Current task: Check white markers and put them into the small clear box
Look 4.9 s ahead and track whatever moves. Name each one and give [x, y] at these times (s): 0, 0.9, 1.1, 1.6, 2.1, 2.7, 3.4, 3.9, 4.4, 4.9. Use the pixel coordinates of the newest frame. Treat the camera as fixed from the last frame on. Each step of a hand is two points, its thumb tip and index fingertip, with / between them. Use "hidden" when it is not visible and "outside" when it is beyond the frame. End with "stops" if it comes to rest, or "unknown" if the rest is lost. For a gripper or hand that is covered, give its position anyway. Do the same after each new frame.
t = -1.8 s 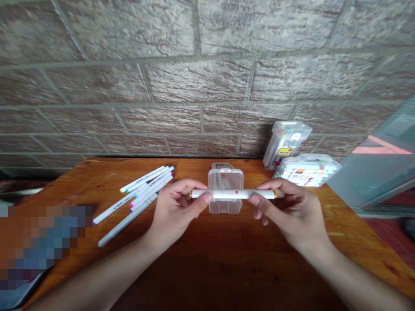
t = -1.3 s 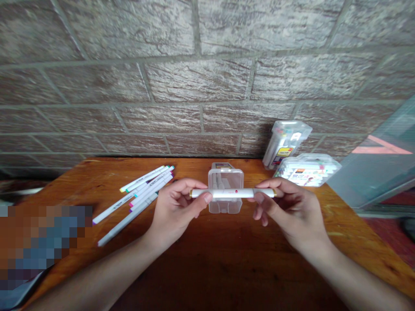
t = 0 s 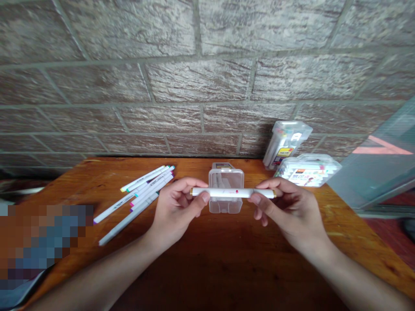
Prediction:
white marker with yellow ends: [233, 193] [232, 187] [232, 186] [231, 185] [231, 184] [232, 185] [232, 185] [232, 185] [232, 186] [233, 192]
left hand: [212, 192]/[207, 190] [201, 183]/[208, 179] [199, 182]/[207, 177] [196, 181]/[205, 176] [194, 181]/[205, 175] [193, 181]/[205, 175] [192, 180]/[204, 176] [194, 177]/[203, 174] [202, 181]/[204, 179] [211, 191]/[206, 188]
right hand: [249, 197]/[255, 192] [262, 184]/[259, 184] [266, 182]/[258, 183] [270, 179]/[257, 178] [272, 181]/[259, 178] [271, 181]/[259, 178] [271, 179]/[258, 179] [272, 179]/[260, 181] [264, 184]/[256, 183] [252, 194]/[255, 188]

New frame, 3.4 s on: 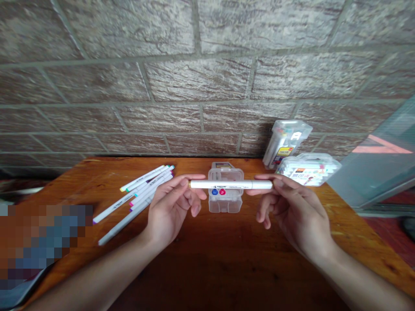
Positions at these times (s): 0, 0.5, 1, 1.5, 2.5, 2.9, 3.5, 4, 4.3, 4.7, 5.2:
white marker with yellow ends: [231, 184] [231, 184] [231, 185] [232, 191] stops
left hand: [192, 179]/[204, 176] [193, 177]/[202, 174] [201, 180]/[204, 178] [210, 190]/[205, 187] [213, 193]/[207, 193] stops
right hand: [271, 178]/[258, 179] [272, 178]/[259, 180] [263, 183]/[256, 182] [252, 193]/[255, 187] [251, 195]/[251, 192] [247, 199]/[251, 192] [246, 201]/[251, 193] [248, 200]/[251, 193] [247, 199]/[250, 193] [248, 198]/[250, 193] [255, 190]/[252, 193]

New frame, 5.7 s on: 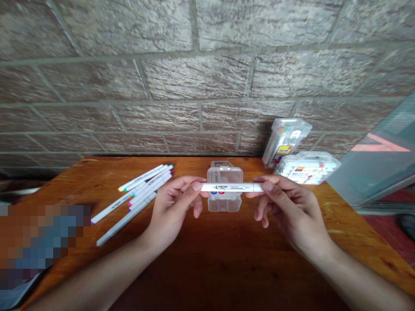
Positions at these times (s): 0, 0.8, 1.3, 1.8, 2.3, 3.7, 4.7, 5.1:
left hand: [203, 183]/[207, 183] [205, 186]/[203, 186] [209, 189]/[203, 190] [205, 187]/[205, 187] [198, 181]/[205, 176] [192, 179]/[203, 175] [191, 179]/[202, 175] [205, 190]/[206, 180]
right hand: [263, 182]/[254, 183] [264, 185]/[256, 186] [261, 186]/[255, 188] [263, 184]/[256, 186] [266, 178]/[258, 181] [270, 176]/[259, 179] [266, 180]/[257, 182] [254, 191]/[252, 186]

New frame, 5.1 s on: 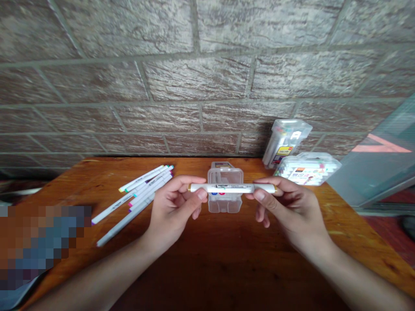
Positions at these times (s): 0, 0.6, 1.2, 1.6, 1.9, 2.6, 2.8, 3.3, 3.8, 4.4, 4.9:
white marker with yellow ends: [231, 188] [224, 196] [216, 202] [220, 201] [220, 202] [223, 219] [225, 225] [227, 222] [239, 245] [238, 255] [238, 253]
left hand: [205, 190]/[206, 181] [203, 188]/[203, 180] [206, 189]/[209, 183] [199, 189]/[198, 188] [200, 191]/[200, 188] [222, 226]/[226, 213] [235, 242]/[233, 225] [229, 233]/[243, 213] [235, 248]/[236, 225] [235, 249]/[238, 240] [234, 250]/[237, 240]
right hand: [254, 191]/[253, 187] [239, 211]/[239, 207] [233, 224]/[228, 226] [236, 217]/[234, 213] [236, 218]/[234, 216] [227, 236]/[227, 235] [227, 238]/[227, 232] [227, 236]/[217, 230] [234, 228]/[224, 224] [233, 231]/[226, 224] [232, 232]/[224, 227]

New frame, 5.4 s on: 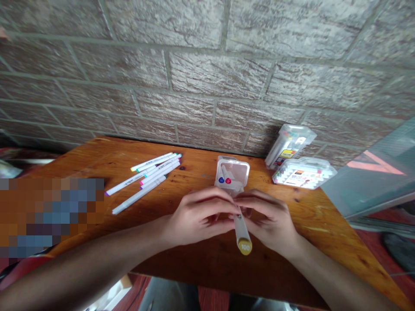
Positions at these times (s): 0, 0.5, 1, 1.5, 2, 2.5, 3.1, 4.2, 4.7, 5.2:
white marker with yellow ends: [241, 227] [241, 227] [241, 226] [241, 226] [240, 227] [231, 197] [250, 210] [240, 232] [241, 229] [241, 227]
left hand: [239, 223]/[244, 216] [238, 224]/[243, 216] [239, 225]/[244, 217] [239, 224]/[243, 216] [237, 223]/[242, 217] [227, 199]/[223, 193] [234, 212]/[236, 205] [237, 217]/[240, 214] [237, 220]/[242, 215] [238, 222]/[242, 216]
right hand: [234, 213]/[231, 207] [234, 215]/[231, 209] [234, 214]/[231, 209] [233, 214]/[231, 209] [234, 214]/[232, 208] [245, 207]/[249, 198] [250, 219]/[261, 211] [240, 225]/[235, 218] stops

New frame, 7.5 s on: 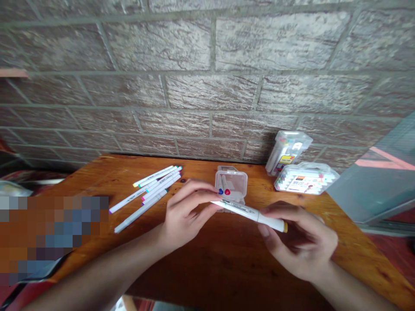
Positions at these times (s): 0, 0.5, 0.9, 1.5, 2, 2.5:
white marker with yellow ends: [243, 211] [240, 207] [236, 200] [260, 215] [261, 204] [235, 193]
left hand: [220, 204]/[223, 200] [216, 195]/[217, 192] [210, 189]/[213, 185] [217, 195]/[216, 185] [221, 198]/[215, 169] [223, 205]/[218, 171]
right hand: [260, 223]/[262, 217] [262, 219]/[260, 216] [260, 213]/[254, 211] [302, 241]/[298, 225] [296, 232]/[288, 220] [242, 207]/[243, 204]

